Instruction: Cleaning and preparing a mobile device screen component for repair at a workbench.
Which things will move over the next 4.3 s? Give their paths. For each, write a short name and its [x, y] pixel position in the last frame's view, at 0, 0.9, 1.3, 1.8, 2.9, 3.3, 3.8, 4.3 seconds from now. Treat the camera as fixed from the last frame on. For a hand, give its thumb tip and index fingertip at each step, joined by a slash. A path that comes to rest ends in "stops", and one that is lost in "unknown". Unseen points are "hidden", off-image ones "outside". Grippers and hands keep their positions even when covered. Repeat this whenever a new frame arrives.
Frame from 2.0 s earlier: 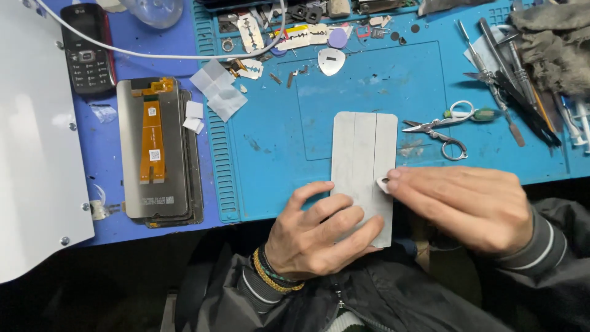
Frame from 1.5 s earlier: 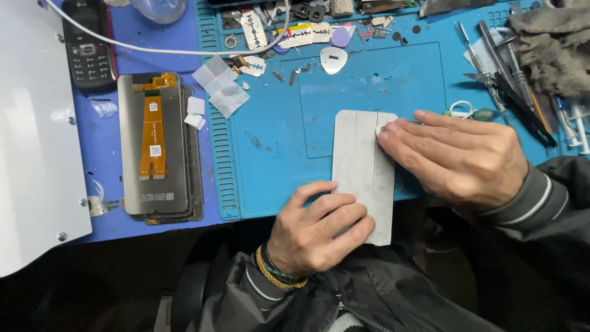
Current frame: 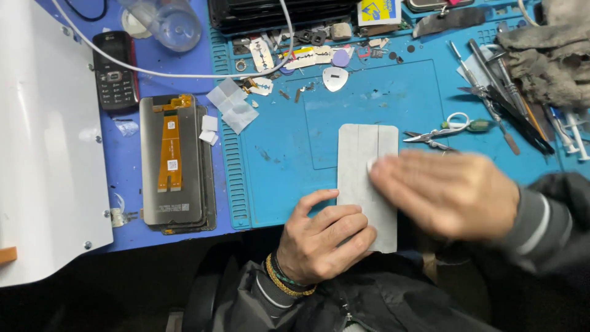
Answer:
small white plastic pick: [372, 166] [378, 196] [382, 152] [368, 201] [361, 183] [354, 198] [351, 201] [354, 132]
left hand: [374, 238]/[370, 234] [380, 248]/[369, 234] [380, 246]/[367, 236] [380, 240]/[364, 237] [367, 239]/[370, 240] [369, 235]/[372, 238] [370, 239]/[361, 250] [377, 244]/[371, 239]
right hand: [394, 197]/[375, 176] [404, 235]/[380, 211] [402, 180]/[381, 162] [392, 230]/[369, 211] [383, 215]/[362, 192] [377, 231]/[356, 205] [377, 240]/[350, 210] [371, 148]/[356, 136]

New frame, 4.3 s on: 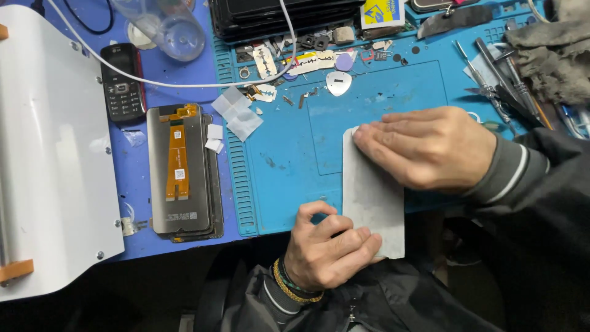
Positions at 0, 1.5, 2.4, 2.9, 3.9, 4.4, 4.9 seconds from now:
small white plastic pick: [357, 133] [358, 131] [351, 141] [349, 203] [341, 153] [346, 203] [354, 130]
left hand: [381, 245]/[376, 240] [379, 243]/[375, 240] [364, 239]/[373, 239] [368, 257]/[374, 251] [366, 260]/[376, 246] [364, 258]/[372, 251] [368, 261]/[344, 193]
right hand: [374, 149]/[359, 137] [375, 152]/[359, 138] [365, 162]/[350, 148] [375, 237]/[350, 213] [361, 175]/[342, 161] [366, 234]/[347, 211] [371, 151]/[356, 138]

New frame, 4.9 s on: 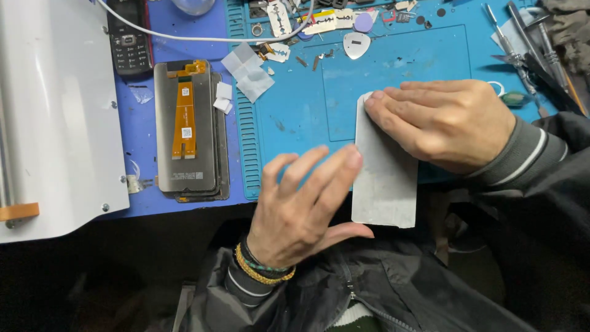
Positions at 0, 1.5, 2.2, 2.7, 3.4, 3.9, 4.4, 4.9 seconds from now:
small white plastic pick: [369, 98] [366, 200] [375, 154] [390, 142] [377, 219] [385, 195] [403, 182] [410, 161]
left hand: [376, 233]/[356, 162] [385, 224]/[364, 125] [387, 235]/[365, 126] [389, 236]/[367, 125] [391, 220]/[364, 121] [392, 228]/[369, 123] [393, 235]/[370, 122] [395, 235]/[369, 122]
right hand: [385, 121]/[370, 107] [391, 234]/[371, 208] [396, 184]/[377, 165] [410, 164]/[392, 148] [405, 258]/[378, 231] [402, 232]/[386, 205] [428, 221]/[403, 194] [424, 190]/[407, 174]

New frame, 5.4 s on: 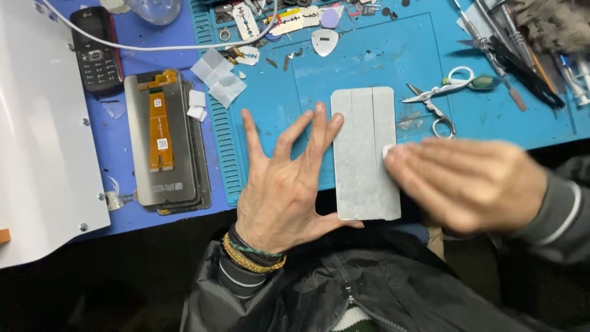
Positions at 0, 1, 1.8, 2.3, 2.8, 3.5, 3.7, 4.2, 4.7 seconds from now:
phone screen with white backing sheet: [365, 154] [367, 152] [369, 152] [370, 152] [377, 152] [380, 34] [389, 39] [348, 50] [346, 137]
small white plastic pick: [388, 152] [383, 195] [384, 105] [354, 171] [408, 77] [450, 58] [450, 59] [448, 56] [435, 61]
left hand: [372, 227]/[336, 117] [374, 224]/[338, 116] [373, 226]/[339, 116] [374, 223]/[342, 114] [375, 234]/[350, 110] [398, 65]/[374, 54] [393, 81]/[395, 45] [332, 88]/[298, 84] [365, 170]/[370, 160]
right hand: [405, 179]/[388, 163] [410, 230]/[387, 205] [400, 125]/[385, 112] [379, 202]/[356, 179] [424, 95]/[412, 81] [470, 57]/[471, 51] [468, 61]/[472, 51] [466, 58]/[470, 48] [456, 55]/[458, 51]

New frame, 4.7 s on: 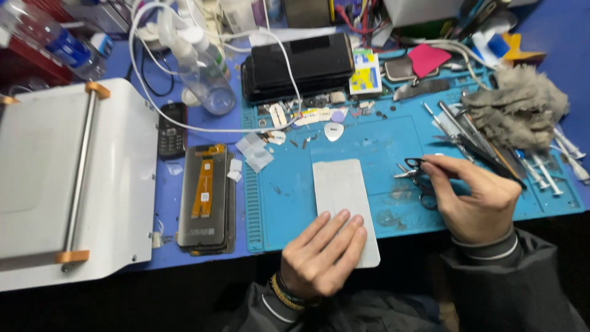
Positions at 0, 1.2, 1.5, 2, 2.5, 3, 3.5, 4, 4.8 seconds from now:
phone screen with white backing sheet: [346, 212] [352, 232] [350, 232] [348, 232] [348, 230] [349, 232] [348, 231] [349, 230] [351, 235]
small white plastic pick: [414, 163] [414, 173] [362, 223] [363, 206] [358, 191] [349, 223] [345, 229] [343, 229] [350, 195]
left hand: [360, 239]/[365, 232] [369, 255]/[371, 247] [354, 259]/[371, 246] [346, 261]/[355, 258] [343, 260]/[350, 260] [341, 263]/[348, 264] [337, 264]/[347, 263] [340, 262]/[343, 268] [339, 266]/[347, 269]
right hand: [428, 160]/[429, 158] [428, 167]/[429, 164] [388, 245]/[369, 228] [387, 233]/[366, 215] [379, 213]/[360, 199] [376, 253]/[354, 232] [372, 263]/[348, 240] [363, 249]/[343, 228] [367, 216]/[350, 202]

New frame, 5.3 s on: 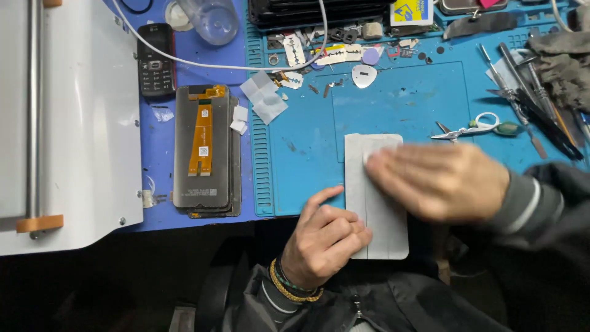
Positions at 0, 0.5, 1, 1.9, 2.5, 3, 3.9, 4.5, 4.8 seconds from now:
small white plastic pick: [369, 160] [353, 189] [348, 196] [341, 172] [338, 151] [341, 193] [349, 158] [374, 141] [384, 148]
left hand: [366, 227]/[364, 235] [364, 233]/[361, 241] [363, 233]/[357, 243] [359, 238]/[357, 250] [346, 234]/[350, 246] [350, 233]/[343, 246] [356, 230]/[352, 246] [355, 231]/[345, 249] [353, 227]/[349, 246]
right hand: [389, 184]/[370, 168] [376, 220]/[355, 198] [372, 229]/[349, 209] [361, 207]/[342, 189] [354, 175]/[338, 158] [362, 224]/[343, 203] [365, 183]/[348, 165] [389, 163]/[375, 148] [398, 167]/[385, 153]

